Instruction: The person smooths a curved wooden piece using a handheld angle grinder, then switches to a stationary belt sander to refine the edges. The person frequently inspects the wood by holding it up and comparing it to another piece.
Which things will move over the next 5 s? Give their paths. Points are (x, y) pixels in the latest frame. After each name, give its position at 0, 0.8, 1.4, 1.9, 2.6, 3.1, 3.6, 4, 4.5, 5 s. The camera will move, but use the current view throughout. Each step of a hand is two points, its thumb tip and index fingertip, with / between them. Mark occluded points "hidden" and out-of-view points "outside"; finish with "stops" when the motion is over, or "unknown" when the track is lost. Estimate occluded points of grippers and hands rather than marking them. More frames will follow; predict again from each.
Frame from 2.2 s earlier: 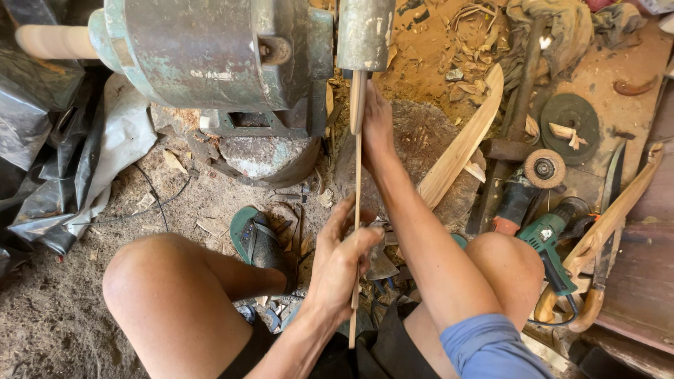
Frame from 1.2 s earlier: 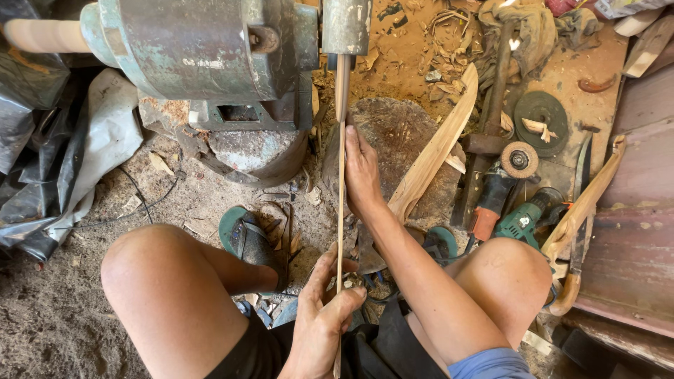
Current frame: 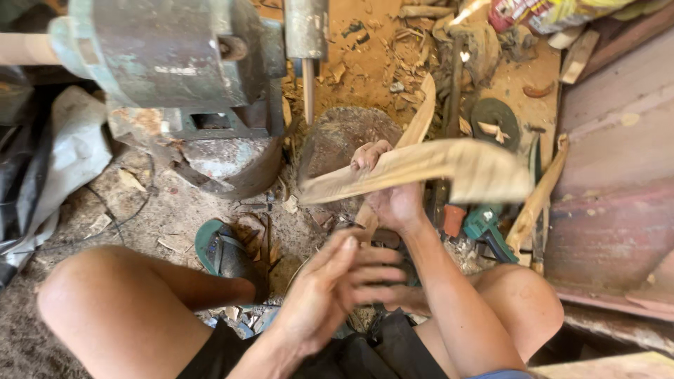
curved wooden piece with dark stripes: (405, 166) (368, 160) (345, 146) (328, 131) (329, 148) (332, 150) (327, 145) (323, 134) (321, 132) (345, 145)
left hand: (344, 245)/(365, 239) (372, 224)/(384, 201) (347, 200)/(360, 191) (325, 177)/(334, 165) (320, 147)/(324, 139) (320, 133)/(325, 125) (309, 128)/(321, 124) (320, 160)/(327, 150) (327, 202)/(332, 188) (335, 242)/(336, 226)
right hand: (379, 164)/(375, 166) (366, 133)/(346, 138) (357, 98)/(334, 101) (335, 82)/(326, 79) (336, 70)/(323, 76) (344, 80)/(322, 92) (335, 66)/(323, 76) (322, 71)/(313, 80) (327, 88)/(315, 91) (358, 95)/(339, 95)

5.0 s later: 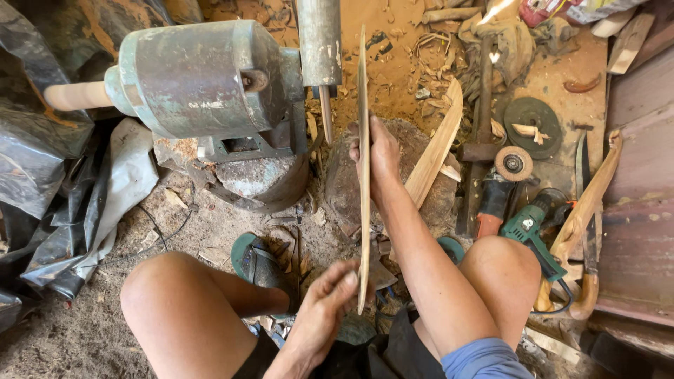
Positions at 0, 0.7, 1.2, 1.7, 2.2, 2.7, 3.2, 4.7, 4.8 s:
curved wooden piece with dark stripes: (364, 168) (343, 153) (339, 168) (339, 209) (341, 227) (366, 243) (383, 223) (412, 209) (415, 212)
left hand: (355, 271)/(357, 253) (357, 192)/(338, 174) (357, 246)/(357, 234) (359, 305)/(355, 280) (359, 339)/(344, 301) (374, 366)/(346, 327) (366, 335)/(342, 294) (248, 143)/(226, 173) (242, 144)/(224, 174)
right hand: (375, 119)/(356, 119) (350, 93)/(332, 101) (345, 132)/(342, 124) (345, 170)/(341, 156) (347, 200)/(341, 181) (374, 214)/(358, 200) (391, 218)/(387, 187) (433, 202)/(422, 194) (434, 201)/(423, 195)

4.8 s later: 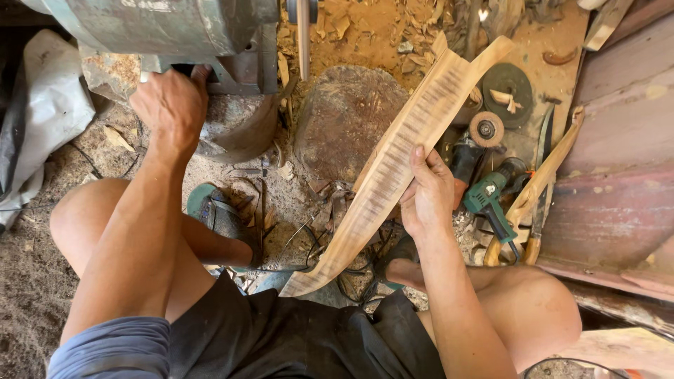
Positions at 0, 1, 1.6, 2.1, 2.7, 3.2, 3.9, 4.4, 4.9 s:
curved wooden piece with dark stripes: (398, 161) (396, 170) (393, 177) (399, 170) (419, 162) (414, 170) (418, 170) (428, 163) (495, 157)
plain curved wooden piece: (377, 156) (377, 156) (377, 156) (377, 156) (377, 156) (377, 156) (377, 156) (377, 156) (402, 136)
left hand: (204, 75)/(182, 109) (198, 58)/(188, 97) (205, 58)/(185, 86) (193, 67)/(190, 87) (285, 254)/(292, 253) (280, 242)/(293, 257) (284, 241)/(297, 254) (306, 256)/(318, 244) (363, 208)/(359, 196)
right hand: (419, 151)/(407, 143) (421, 153)/(412, 146) (421, 154)/(411, 146) (428, 147)/(420, 140) (457, 143)/(449, 132) (461, 141)/(457, 127) (466, 142)/(463, 127) (465, 146)/(453, 132) (499, 143)/(490, 141)

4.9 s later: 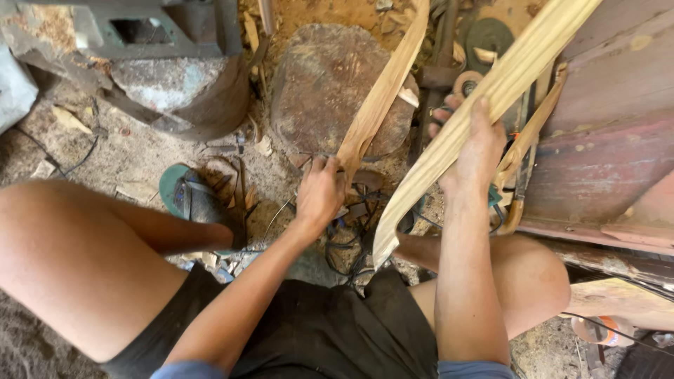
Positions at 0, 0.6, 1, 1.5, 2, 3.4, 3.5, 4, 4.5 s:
curved wooden piece with dark stripes: (479, 114) (507, 137) (427, 116) (393, 98) (421, 75) (409, 88) (411, 85) (388, 85) (357, 111)
plain curved wooden piece: (379, 97) (360, 108) (380, 95) (367, 78) (377, 65) (390, 79) (391, 78) (368, 84) (348, 108)
left hand: (342, 178)/(337, 166) (359, 134)/(360, 121) (375, 159)/(353, 135) (385, 179)/(336, 128) (354, 151)/(360, 133) (373, 151)/(369, 119) (377, 152)/(368, 121) (375, 166)/(361, 125) (374, 117)/(355, 113)
right hand: (483, 97)/(474, 96) (456, 124)/(475, 99) (412, 128)/(421, 114) (409, 108)/(402, 89) (421, 101)/(413, 89) (399, 101)/(412, 72) (400, 102)/(412, 70) (389, 102)/(397, 79) (415, 96)/(373, 106)

